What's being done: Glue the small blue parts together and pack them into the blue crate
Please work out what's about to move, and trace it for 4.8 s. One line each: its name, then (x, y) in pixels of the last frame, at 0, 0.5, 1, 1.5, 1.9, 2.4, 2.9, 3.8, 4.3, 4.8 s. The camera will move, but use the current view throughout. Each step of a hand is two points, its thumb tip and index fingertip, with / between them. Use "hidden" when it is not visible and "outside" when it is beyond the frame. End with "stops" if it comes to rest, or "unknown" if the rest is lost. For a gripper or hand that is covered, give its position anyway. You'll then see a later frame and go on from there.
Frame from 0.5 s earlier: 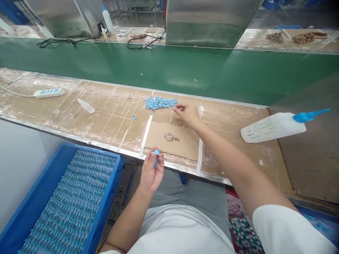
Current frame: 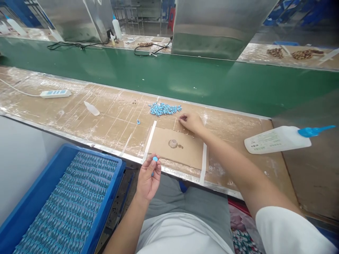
small blue disc: (155, 159) (160, 159) (167, 157) (171, 159) (169, 157) (167, 155) (175, 161) stops
small blue stem part: (180, 119) (182, 122) (187, 135) (177, 140) (175, 141) (177, 140) (182, 160) stops
small blue disc: (159, 173) (157, 174) (160, 169) (163, 165) hidden hidden hidden hidden hidden hidden
left hand: (155, 161)/(153, 155) (159, 159)/(158, 156) (167, 159)/(166, 154) (171, 160)/(170, 155) (169, 158)/(168, 153) (167, 158)/(166, 153) (174, 162)/(173, 157) (176, 162)/(173, 157) (176, 164)/(173, 158) (175, 165)/(172, 159)
right hand: (181, 120)/(181, 120) (182, 123)/(182, 122) (188, 134)/(188, 131) (179, 141)/(177, 138) (176, 142)/(174, 140) (179, 140)/(179, 137) (183, 165)/(186, 159) (183, 164)/(185, 159) (181, 164)/(185, 159) (180, 165)/(182, 160)

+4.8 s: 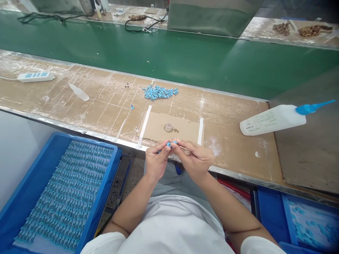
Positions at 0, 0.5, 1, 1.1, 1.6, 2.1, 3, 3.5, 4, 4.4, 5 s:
small blue disc: (168, 145) (170, 146) (169, 147) (169, 147) (171, 150) (175, 159) (143, 108) (139, 107) stops
small blue stem part: (174, 143) (176, 143) (176, 145) (176, 145) (178, 147) (181, 152) (144, 106) (139, 105) stops
small blue disc: hidden hidden hidden hidden hidden hidden (134, 157) (125, 153) (136, 148) (149, 147) (153, 143)
small blue disc: hidden hidden (159, 154) (160, 155) (161, 157) (162, 160) (134, 161) (125, 158) (136, 152) (148, 157) (150, 157)
left hand: (170, 147)/(167, 142) (171, 149)/(168, 142) (170, 150)/(166, 143) (171, 151)/(167, 144) (172, 153)/(169, 146) (175, 162)/(170, 154) (127, 147)/(134, 142) (117, 145)/(126, 137) (125, 138)/(139, 128) (146, 140)/(152, 136) (151, 143)/(152, 139)
right hand: (174, 146)/(176, 141) (174, 147)/(181, 137) (174, 148)/(179, 140) (173, 149)/(178, 139) (174, 150)/(179, 145) (179, 156)/(182, 144) (142, 106)/(144, 104) (140, 108)/(139, 105) (138, 154)/(132, 149) (152, 152)/(143, 143) (167, 112)/(164, 105)

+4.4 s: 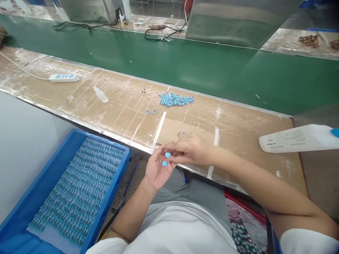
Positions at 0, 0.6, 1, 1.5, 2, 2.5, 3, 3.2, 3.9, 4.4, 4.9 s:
small blue disc: (168, 155) (170, 150) (160, 148) (163, 146) (168, 148) (171, 149) (173, 149) (173, 149) (173, 147) (180, 146) (186, 149)
small blue stem part: hidden hidden (191, 100) (189, 109) (192, 115) (199, 120) (194, 124) (195, 126) (187, 132) (194, 139) (193, 147)
small blue disc: (164, 164) (165, 164) (157, 162) (159, 159) (164, 162) (167, 163) (169, 163) (169, 163) hidden hidden hidden
left hand: (163, 146)/(169, 143) (168, 150)/(168, 145) (158, 150)/(159, 145) (161, 147)/(161, 143) (166, 149)/(166, 144) (170, 150)/(169, 146) (173, 151)/(172, 146) (172, 150)/(170, 146) (172, 150)/(172, 145) (179, 147)/(179, 143) (184, 149)/(186, 146)
right hand: (171, 159)/(162, 149) (186, 121)/(183, 113) (190, 102)/(189, 101) (190, 113)/(190, 109) (193, 116)/(190, 115) (200, 117)/(197, 115) (196, 126)/(195, 124) (197, 128)/(196, 124) (188, 133)/(187, 130) (196, 139)/(198, 134) (193, 152)/(196, 145)

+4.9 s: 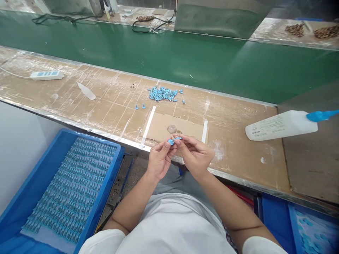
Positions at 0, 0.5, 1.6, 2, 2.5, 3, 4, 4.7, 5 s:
small blue disc: (171, 142) (170, 142) (170, 143) (171, 144) (174, 147) (169, 146) (156, 154) (144, 119) (142, 111)
small blue stem part: (177, 138) (176, 139) (176, 141) (178, 142) (182, 145) (177, 145) (160, 149) (142, 109) (141, 109)
left hand: (169, 142)/(171, 139) (168, 142)/(170, 140) (169, 144)/(169, 140) (172, 146)/(172, 141) (175, 150)/(174, 143) (169, 150)/(169, 143) (156, 155)/(154, 151) (120, 149)/(124, 147) (119, 148)/(122, 147)
right hand: (177, 143)/(179, 136) (175, 145)/(177, 138) (173, 146)/(179, 135) (176, 147)/(179, 139) (179, 148)/(183, 143) (175, 150)/(179, 144) (156, 156)/(159, 146) (142, 111)/(142, 109) (142, 112)/(142, 109)

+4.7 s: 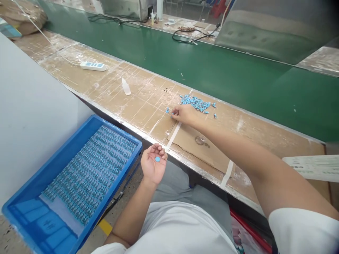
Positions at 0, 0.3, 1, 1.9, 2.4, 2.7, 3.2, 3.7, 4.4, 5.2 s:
small blue disc: (177, 124) (173, 115) stops
small blue disc: (157, 159) (156, 158) (173, 153) (196, 152) (198, 156) (201, 160) (204, 160) (185, 145) (186, 146) (192, 147)
small blue stem part: (215, 116) (215, 116) (215, 116) (215, 116) (215, 116) (215, 116) (215, 116) (216, 114) (224, 119) (218, 132)
left hand: (153, 147)/(157, 146) (152, 146)/(156, 146) (166, 139)/(174, 139) (194, 154)/(196, 147) (198, 160)/(200, 152) (201, 163)/(204, 156) (205, 162)/(208, 156) (185, 147)/(183, 142) (187, 148)/(184, 143) (193, 149)/(191, 144)
right hand: (174, 115)/(173, 113) (173, 116)/(173, 113) (178, 161)/(173, 153) (200, 150)/(196, 156) (202, 152)/(199, 158) (206, 158)/(200, 154) (209, 163)/(202, 141) (215, 115)/(216, 112) (225, 116)/(227, 117) (218, 133)/(216, 131)

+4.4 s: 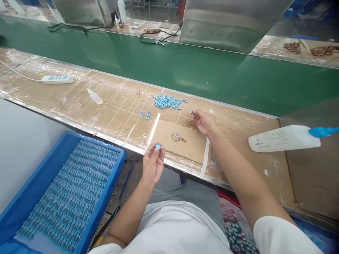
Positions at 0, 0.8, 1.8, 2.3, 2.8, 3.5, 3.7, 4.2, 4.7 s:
small blue disc: (158, 147) (166, 146) (166, 146) (166, 147) (175, 149) (174, 149) (174, 149) (173, 150) (177, 152)
small blue stem part: (192, 114) (187, 127) (180, 134) (182, 132) (182, 146) (181, 147) (179, 147) (178, 148) (184, 150)
left hand: (158, 149)/(156, 144) (166, 148)/(165, 144) (166, 148)/(165, 144) (166, 147)/(166, 143) (174, 150)/(174, 146) (175, 150)/(174, 146) (174, 150)/(173, 145) (173, 152)/(172, 147) (178, 154)/(175, 149)
right hand: (193, 111)/(195, 111) (186, 129)/(186, 126) (181, 135)/(180, 131) (184, 132)/(184, 129) (184, 148)/(186, 142) (181, 151)/(184, 144) (179, 151)/(182, 144) (178, 152)/(181, 145) (180, 154)/(191, 140)

